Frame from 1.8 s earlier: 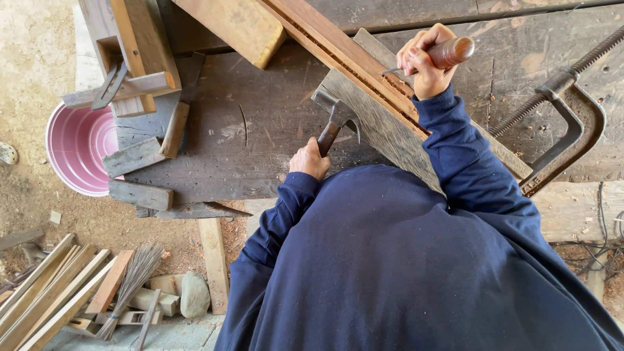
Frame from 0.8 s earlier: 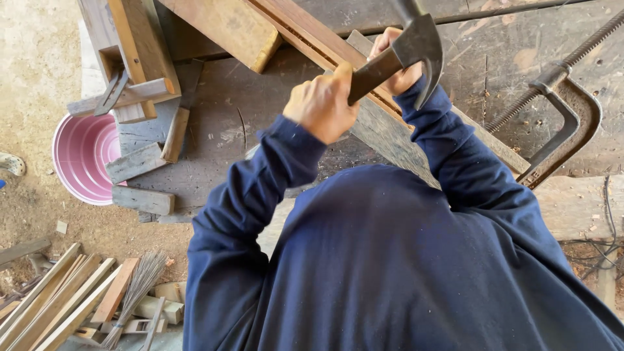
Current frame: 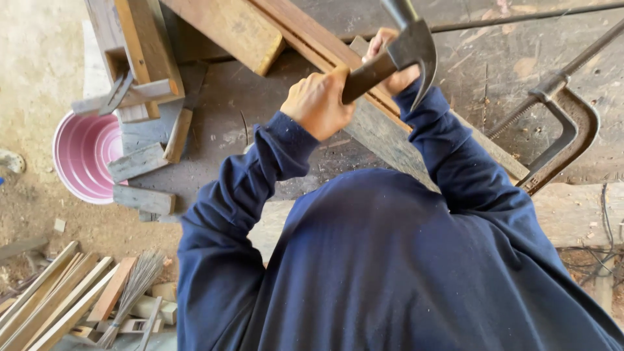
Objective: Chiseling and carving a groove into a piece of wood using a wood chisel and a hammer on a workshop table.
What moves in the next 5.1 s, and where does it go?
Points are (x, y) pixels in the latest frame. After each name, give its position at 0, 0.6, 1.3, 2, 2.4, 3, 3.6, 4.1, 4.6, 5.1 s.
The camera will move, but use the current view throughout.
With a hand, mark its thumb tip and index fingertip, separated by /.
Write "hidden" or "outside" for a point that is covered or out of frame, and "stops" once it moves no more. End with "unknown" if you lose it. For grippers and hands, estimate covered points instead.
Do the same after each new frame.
claw hammer with dark handle: (388, 61) (313, 91) (313, 118) (336, 138) stops
wood chisel with reddish handle: hidden (352, 30) (456, 100) (429, 78) (448, 80) (428, 70) (422, 66) (417, 63) (382, 30) (393, 31)
left hand: (346, 102)/(342, 93) (315, 126)/(305, 122) (316, 151)/(308, 151) (329, 168)/(323, 156) stops
right hand: (368, 53)/(374, 58) (330, 23)/(339, 27) (442, 91)/(448, 91) (413, 67)/(420, 71) (427, 64)/(434, 69) (408, 56)/(416, 60) (400, 52)/(410, 57) (391, 51)/(403, 57) (356, 23)/(365, 25) (364, 39)/(372, 38)

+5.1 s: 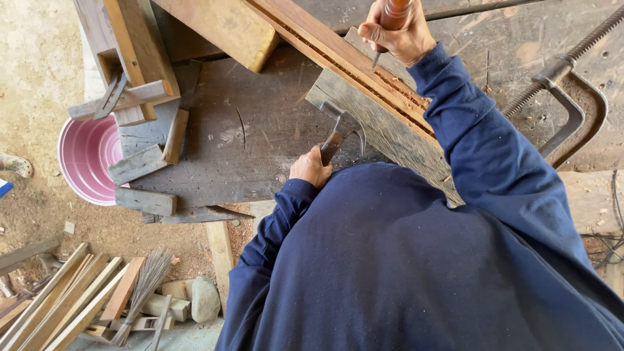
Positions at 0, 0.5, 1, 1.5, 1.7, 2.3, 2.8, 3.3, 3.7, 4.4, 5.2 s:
claw hammer with dark handle: (337, 135) (321, 78) (376, 35) (356, 9) (371, 35) (364, 58) (308, 113) (326, 131) stops
wood chisel with reddish handle: (390, 21) (392, 22) (381, 54) (377, 35) (380, 62) (359, 40) (339, 20) (396, 66) (486, 103) (417, 67) (411, 63)
left hand: (329, 164)/(320, 156) (317, 116)/(307, 112) (340, 70)/(333, 56) (336, 47)/(322, 35) (330, 77)/(324, 65) (336, 89)/(329, 79) (311, 147)/(304, 144) (320, 162)/(311, 157) stops
right hand: (359, 31)/(369, 30) (363, 35)/(376, 36) (373, 30)/(374, 29) (358, 45)/(364, 39) (373, 21)/(365, 29) (369, 58)/(366, 39) (317, 31)/(328, 30) (373, 68)/(382, 72) (471, 90)/(478, 89) (394, 56)/(403, 62) (385, 53)/(396, 58)

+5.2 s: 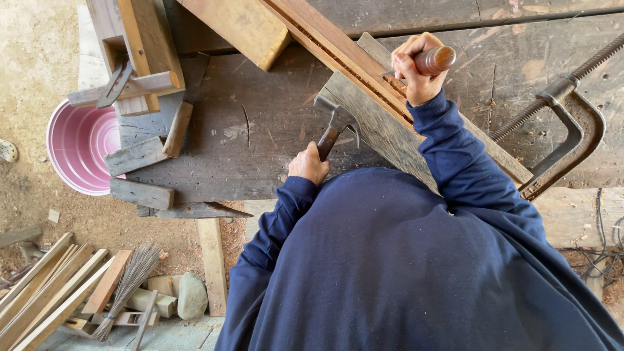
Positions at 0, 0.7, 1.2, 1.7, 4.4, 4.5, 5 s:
claw hammer with dark handle: (334, 129) (335, 128) (335, 127) (329, 7) outside (382, 0) (352, 7)
wood chisel with reddish handle: (424, 64) (415, 51) (414, 48) (398, 42) (400, 20) (400, 17) (376, 20)
left hand: (325, 159)/(315, 154) (325, 159)/(315, 153) (326, 157)/(316, 152) (327, 59)/(320, 57) outside (364, 28)/(361, 16) (343, 29)/(333, 15)
right hand: (399, 53)/(409, 58) (389, 43)/(399, 50) (384, 42)/(396, 49) (374, 52)/(381, 49) (374, 28)/(385, 28) (374, 26)/(378, 26) (351, 30)/(360, 32)

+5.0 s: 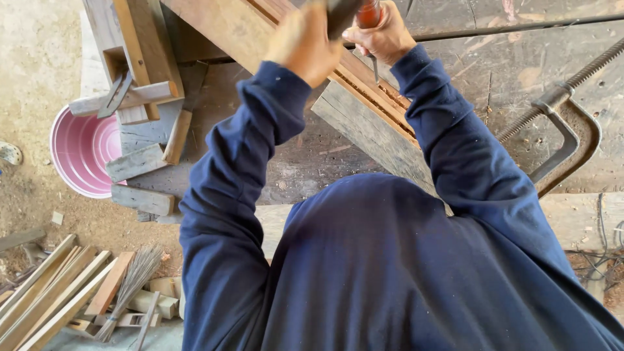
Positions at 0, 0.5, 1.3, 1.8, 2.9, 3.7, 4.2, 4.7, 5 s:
claw hammer with dark handle: (344, 12) (296, 11) (278, 88) (334, 137) (340, 142) (342, 141) (341, 141) (291, 41) (373, 46)
wood chisel with reddish handle: (370, 23) (358, 24) (363, 28) (446, 88) (440, 88) (417, 62) (402, 50) (387, 46) (388, 53)
left hand: (336, 33)/(325, 19) (305, 14)/(297, 26) (285, 128)/(282, 126) (327, 167)/(320, 162) (326, 170)/(320, 162) (327, 170)/(321, 162) (329, 169)/(322, 161) (293, 82)/(287, 77) (343, 76)/(336, 66)
right hand: (344, 33)/(354, 35) (336, 39)/(346, 40) (342, 33)/(352, 38) (424, 75)/(430, 74) (418, 72)/(426, 76) (390, 50)/(400, 54) (374, 44)/(384, 48) (361, 54)/(372, 55) (366, 55)/(371, 49)

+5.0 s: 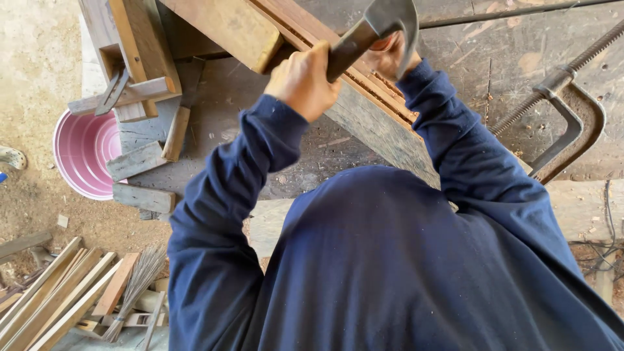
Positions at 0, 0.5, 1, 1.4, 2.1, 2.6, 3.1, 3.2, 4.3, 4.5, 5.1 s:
claw hammer with dark handle: (363, 33) (315, 12) (317, 50) (314, 119) (328, 133) (329, 133) (331, 134) (331, 133) (331, 133) (331, 133) (317, 90)
wood chisel with reddish handle: (381, 45) (373, 43) (365, 31) (338, 31) (447, 100) (428, 62) (416, 52) (413, 50) (389, 37) (389, 37) (380, 44)
left hand: (335, 63)/(328, 54) (319, 30)/(308, 23) (314, 97)/(306, 92) (315, 151)/(309, 148) (319, 162)/(311, 156) (318, 163)/(309, 156) (320, 164)/(311, 157) (320, 164)/(311, 157) (321, 163)/(312, 157) (321, 163)/(312, 157) (312, 124)/(301, 118)
right hand: (360, 47)/(364, 41) (346, 53)/(360, 52) (334, 42)/(339, 44) (311, 27)/(318, 27) (433, 89)/(440, 89) (409, 49)/(416, 51) (392, 40)/(403, 45) (389, 38)/(399, 43) (359, 34)/(371, 41) (357, 35)/(371, 42) (357, 45)/(368, 49)

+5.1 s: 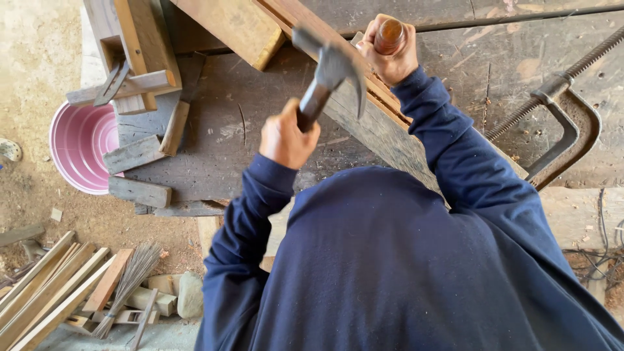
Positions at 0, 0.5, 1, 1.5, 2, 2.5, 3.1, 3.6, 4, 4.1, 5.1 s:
claw hammer with dark handle: (321, 86) (392, 46) (381, 42) (342, 7) (315, 74) (320, 126) (326, 124) stops
wood chisel with reddish handle: (386, 42) (386, 44) (385, 45) (385, 46) (376, 40) (334, 14) (453, 106) (455, 79) (418, 59) (417, 57) (413, 53)
left hand: (315, 120)/(303, 115) (348, 82)/(345, 64) (343, 73)/(335, 58) (346, 32)/(335, 10) (320, 113)/(311, 110) (316, 155)/(305, 151) stops
right hand: (363, 43)/(374, 47) (372, 36)/(381, 41) (356, 49)/(369, 47) (360, 52)/(371, 55) (352, 47)/(361, 48) (311, 13)/(320, 17) (436, 93)/(442, 94) (441, 62)/(448, 65) (395, 46)/(405, 51) (394, 44)/(405, 50) (386, 42)/(397, 47)

